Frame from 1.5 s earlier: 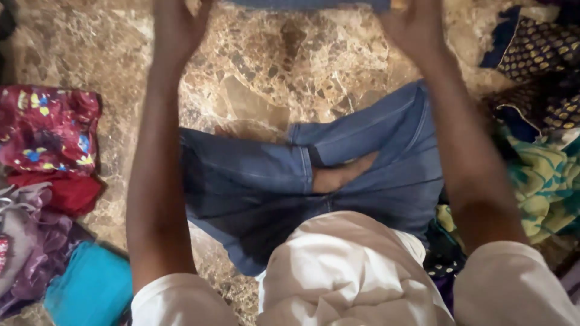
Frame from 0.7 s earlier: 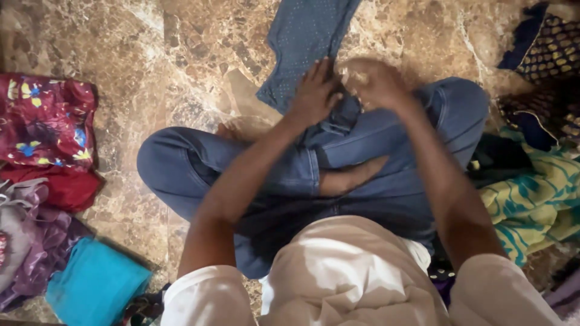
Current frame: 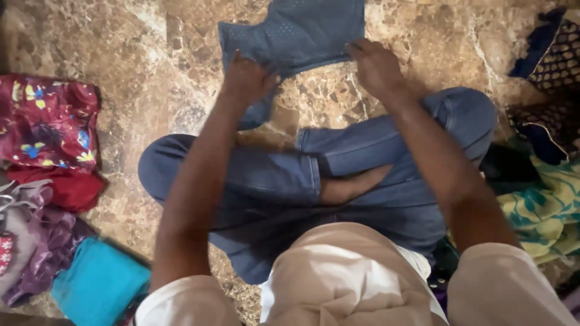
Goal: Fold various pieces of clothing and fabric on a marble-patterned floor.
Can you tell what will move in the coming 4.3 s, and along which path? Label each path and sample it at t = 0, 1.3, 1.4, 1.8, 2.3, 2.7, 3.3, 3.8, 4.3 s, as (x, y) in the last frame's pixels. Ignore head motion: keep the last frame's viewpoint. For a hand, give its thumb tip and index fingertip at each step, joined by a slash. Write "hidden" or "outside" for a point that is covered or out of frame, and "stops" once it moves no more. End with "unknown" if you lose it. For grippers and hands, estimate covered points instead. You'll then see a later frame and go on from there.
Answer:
blue-gray dotted shirt: (297, 41) (299, 45) (302, 47) (301, 48) (303, 50) (304, 51) (305, 49) (309, 46) (307, 45)
left hand: (276, 85)/(270, 74) (286, 67)/(290, 50) (287, 72)/(290, 55) (292, 82)/(291, 62) (301, 85)/(301, 54) (308, 92)/(307, 57) (303, 78)/(291, 47) (268, 74)/(235, 45) (238, 59)/(221, 51)
right hand: (361, 59)/(349, 47) (363, 49)/(362, 41) (363, 54)/(362, 46) (363, 67)/(363, 61) (354, 59)/(356, 48) (346, 71)/(348, 38) (337, 74)/(339, 40) (344, 70)/(348, 38) (331, 92)/(319, 67)

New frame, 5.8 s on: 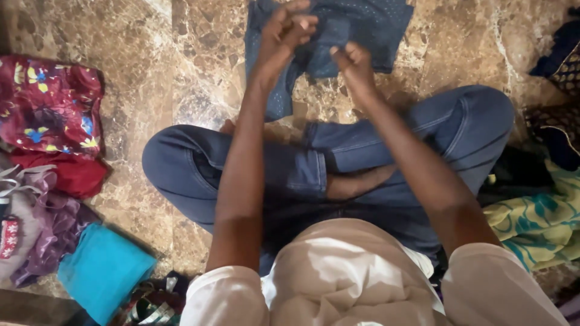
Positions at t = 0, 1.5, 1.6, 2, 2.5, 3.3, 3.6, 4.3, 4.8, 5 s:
blue-gray dotted shirt: (324, 34) (326, 35) (327, 35) (329, 35) (327, 41) (315, 44) (324, 41) (333, 45) (338, 41) (340, 41)
left hand: (304, 22)/(306, 8) (315, 67)/(315, 62) (315, 69)/(314, 65) (333, 42)/(332, 10) (331, 53)/(311, 19) (260, 93)/(245, 87) (270, 72)/(260, 71) (301, 46)/(305, 38) (317, 58)/(308, 33) (327, 72)/(327, 54)
right hand: (333, 50)/(340, 60) (377, 34)/(387, 17) (376, 34)/(387, 15) (354, 41)/(371, 7) (333, 59)/(346, 26) (317, 91)/(314, 56) (289, 123)/(293, 78) (332, 67)/(335, 78) (370, 49)/(378, 38) (370, 47)/(381, 35)

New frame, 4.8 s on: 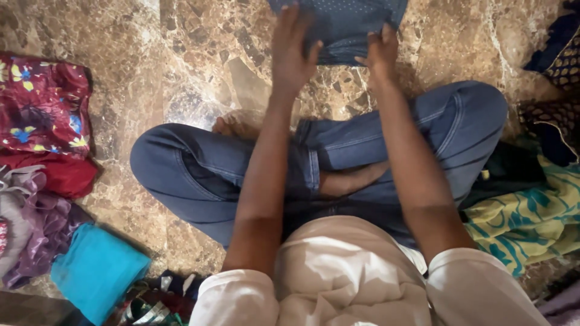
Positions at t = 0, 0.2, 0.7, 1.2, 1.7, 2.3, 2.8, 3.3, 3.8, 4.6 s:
blue-gray dotted shirt: (340, 24) (342, 23) (342, 23) (343, 22) (343, 22) (332, 31) (366, 28) (366, 32) stops
left hand: (318, 41)/(309, 13) (328, 56)/(328, 37) (326, 58)/(317, 47) (328, 60)/(328, 34) (306, 38)/(276, 21) (306, 41)/(289, 25) (336, 63)/(353, 29) (353, 74)/(346, 40) (357, 80)/(344, 33) (357, 67)/(341, 35)
right hand: (372, 33)/(381, 21) (373, 30)/(385, 18) (374, 35)/(397, 12) (337, 54)/(346, 25) (331, 64)/(341, 30) (324, 73)/(328, 50) (387, 34)/(366, 45) (377, 29)/(382, 20) (389, 22)/(391, 24) (388, 30)/(404, 14)

